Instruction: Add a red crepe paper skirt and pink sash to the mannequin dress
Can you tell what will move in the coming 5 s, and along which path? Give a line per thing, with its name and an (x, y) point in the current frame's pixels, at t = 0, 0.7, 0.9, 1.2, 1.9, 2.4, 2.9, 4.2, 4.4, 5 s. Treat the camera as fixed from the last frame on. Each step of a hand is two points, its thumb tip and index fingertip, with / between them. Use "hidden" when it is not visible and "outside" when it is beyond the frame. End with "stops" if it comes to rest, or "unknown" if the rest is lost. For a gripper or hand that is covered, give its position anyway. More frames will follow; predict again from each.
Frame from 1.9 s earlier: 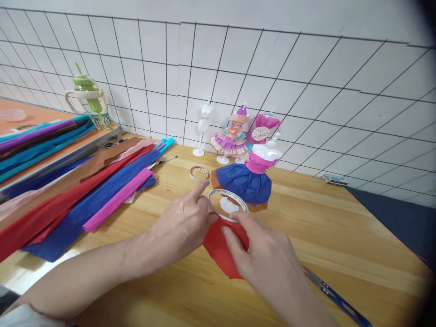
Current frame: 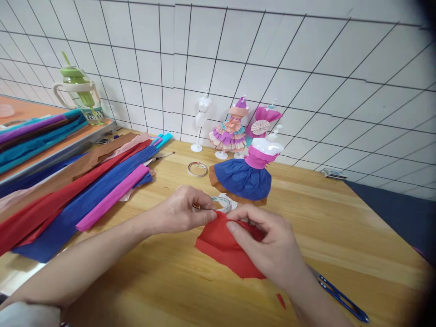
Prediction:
red crepe paper piece: (223, 244) (230, 243) (230, 248) (236, 248) (239, 244) (234, 244) (227, 243) (234, 256) (229, 253) (233, 245)
left hand: (217, 215)/(208, 223) (217, 217)/(208, 221) (221, 220)/(214, 222) (221, 219)/(211, 221) (221, 223)/(216, 223) (224, 223)/(211, 227) (208, 209)/(204, 221) (230, 239)/(215, 237) (221, 223)/(210, 235) (226, 224)/(224, 233)
right hand: (232, 221)/(227, 229) (232, 223)/(224, 225) (232, 226)/(220, 227) (241, 230)/(226, 229) (236, 220)/(229, 223) (231, 220)/(225, 224) (235, 224)/(231, 225) (233, 223)/(238, 239) (232, 224)/(239, 240) (239, 226)/(239, 239)

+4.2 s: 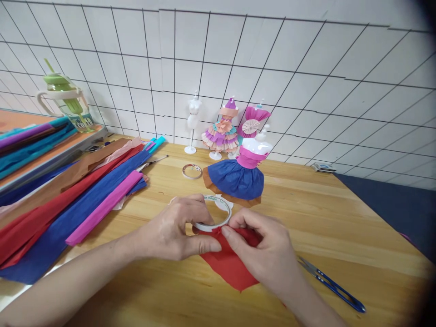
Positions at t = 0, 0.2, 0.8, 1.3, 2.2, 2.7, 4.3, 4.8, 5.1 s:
red crepe paper piece: (230, 261) (225, 257) (227, 249) (226, 249) (230, 257) (221, 254) (212, 231) (234, 245) (224, 247)
white double-sided tape roll: (213, 213) (212, 212) (214, 209) (215, 210) (211, 217) (211, 209) (201, 194) (192, 202) (193, 204)
left hand: (224, 243)/(210, 242) (215, 227)/(204, 241) (219, 228)/(219, 237) (219, 231)/(221, 236) (218, 240)/(219, 239) (217, 232)/(208, 244) (205, 220)/(197, 233) (203, 223)/(192, 243) (199, 215)/(188, 227)
right hand: (227, 226)/(233, 242) (226, 227)/(234, 243) (233, 229)/(234, 242) (230, 229)/(231, 239) (226, 231)/(228, 239) (223, 232)/(217, 227) (215, 305)/(186, 271) (204, 254)/(209, 256) (215, 277)/(212, 277)

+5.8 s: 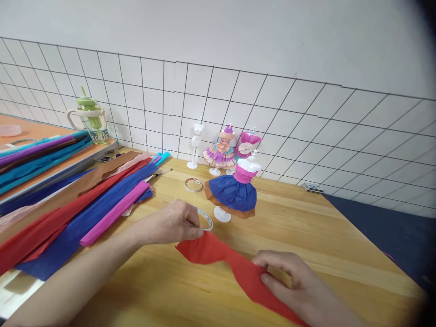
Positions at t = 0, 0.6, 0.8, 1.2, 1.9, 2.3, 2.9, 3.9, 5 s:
red crepe paper piece: (228, 257) (218, 253) (216, 251) (220, 262) (220, 264) (222, 263) (227, 266) (219, 259) (222, 256)
white double-sided tape roll: (200, 220) (204, 225) (206, 225) (209, 223) (216, 221) (218, 222) (216, 224) (218, 221) (216, 220)
left hand: (199, 234)/(184, 233) (206, 239)/(190, 240) (209, 241)/(192, 243) (214, 240)/(203, 248) (221, 244)/(216, 248) (222, 245)/(221, 248) (229, 252)/(223, 251) (219, 238)/(214, 244) (222, 239)/(215, 245)
right hand: (257, 267)/(248, 271) (230, 245)/(226, 253) (233, 240)/(231, 249) (225, 242)/(226, 249) (226, 244)/(227, 255) (228, 241)/(234, 253) (224, 240)/(228, 247) (226, 243)/(222, 215) (230, 238)/(232, 247)

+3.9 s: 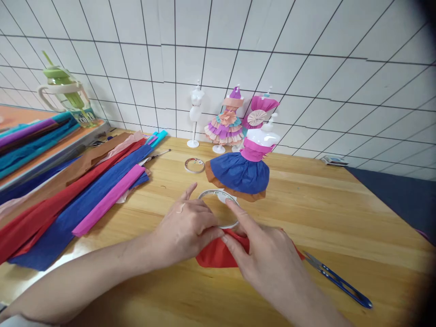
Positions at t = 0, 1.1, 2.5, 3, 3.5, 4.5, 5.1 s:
red crepe paper piece: (220, 252) (223, 251) (233, 232) (230, 230) (220, 248) (222, 236) (223, 242)
white double-sided tape roll: (219, 209) (216, 209) (229, 199) (228, 198) (221, 213) (212, 205) (216, 208)
left hand: (220, 229)/(214, 234) (224, 232)/(215, 238) (230, 228)/(218, 224) (216, 205)/(213, 214) (230, 226)/(216, 232) (216, 223)/(203, 235) (219, 226)/(208, 240)
right hand: (229, 232)/(224, 201) (234, 229)/(235, 240) (239, 215)/(244, 222) (238, 215)/(243, 222) (224, 224)/(227, 231) (234, 223)/(236, 209) (234, 229)/(237, 243)

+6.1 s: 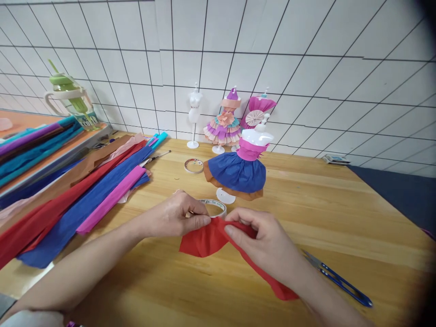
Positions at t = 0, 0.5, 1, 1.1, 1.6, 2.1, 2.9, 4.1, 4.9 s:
red crepe paper piece: (217, 236) (216, 238) (216, 237) (214, 238) (213, 239) (216, 239) (218, 249) (198, 244) (193, 258)
white double-sided tape roll: (210, 209) (211, 210) (211, 206) (211, 206) (211, 207) (212, 207) (212, 222) hidden (184, 218)
left hand: (211, 220)/(195, 231) (212, 224)/(197, 237) (213, 222)/(206, 233) (213, 223)/(206, 234) (215, 224)/(204, 234) (214, 225)/(200, 235) (210, 227)/(194, 236) (183, 220)/(170, 229) (178, 235)/(174, 239)
right hand: (227, 228)/(227, 236) (224, 226)/(230, 241) (224, 231)/(218, 243) (224, 234)/(217, 245) (220, 232)/(215, 246) (221, 226)/(225, 244) (222, 241)/(229, 246) (200, 272)/(180, 259) outside

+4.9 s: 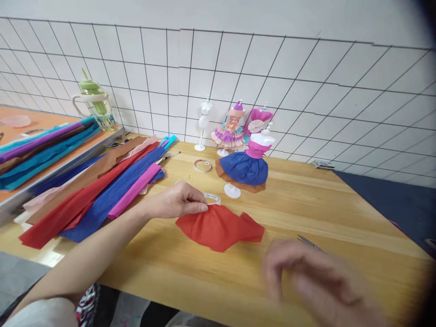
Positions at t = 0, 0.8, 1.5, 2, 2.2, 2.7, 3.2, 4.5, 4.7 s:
red crepe paper piece: (219, 227) (228, 234) (228, 234) (226, 236) (227, 237) (229, 238) (230, 231) (237, 208) (235, 208)
white double-sided tape roll: (210, 199) (217, 203) (217, 205) (216, 204) (217, 204) (219, 204) (220, 198) (230, 183) (230, 184)
left hand: (208, 209)/(201, 217) (224, 218)/(213, 226) (223, 221)/(206, 227) (220, 221)/(210, 227) (221, 221)/(210, 228) (224, 221)/(210, 228) (226, 216)/(214, 223) (221, 198)/(213, 201) (223, 203)/(219, 202)
right hand: (269, 262)/(256, 265) (233, 221)/(230, 229) (231, 218)/(236, 225) (230, 223)/(234, 233) (231, 222)/(227, 228) (230, 222)/(227, 229) (230, 213)/(235, 220) (243, 192)/(242, 199) (240, 192)/(240, 200)

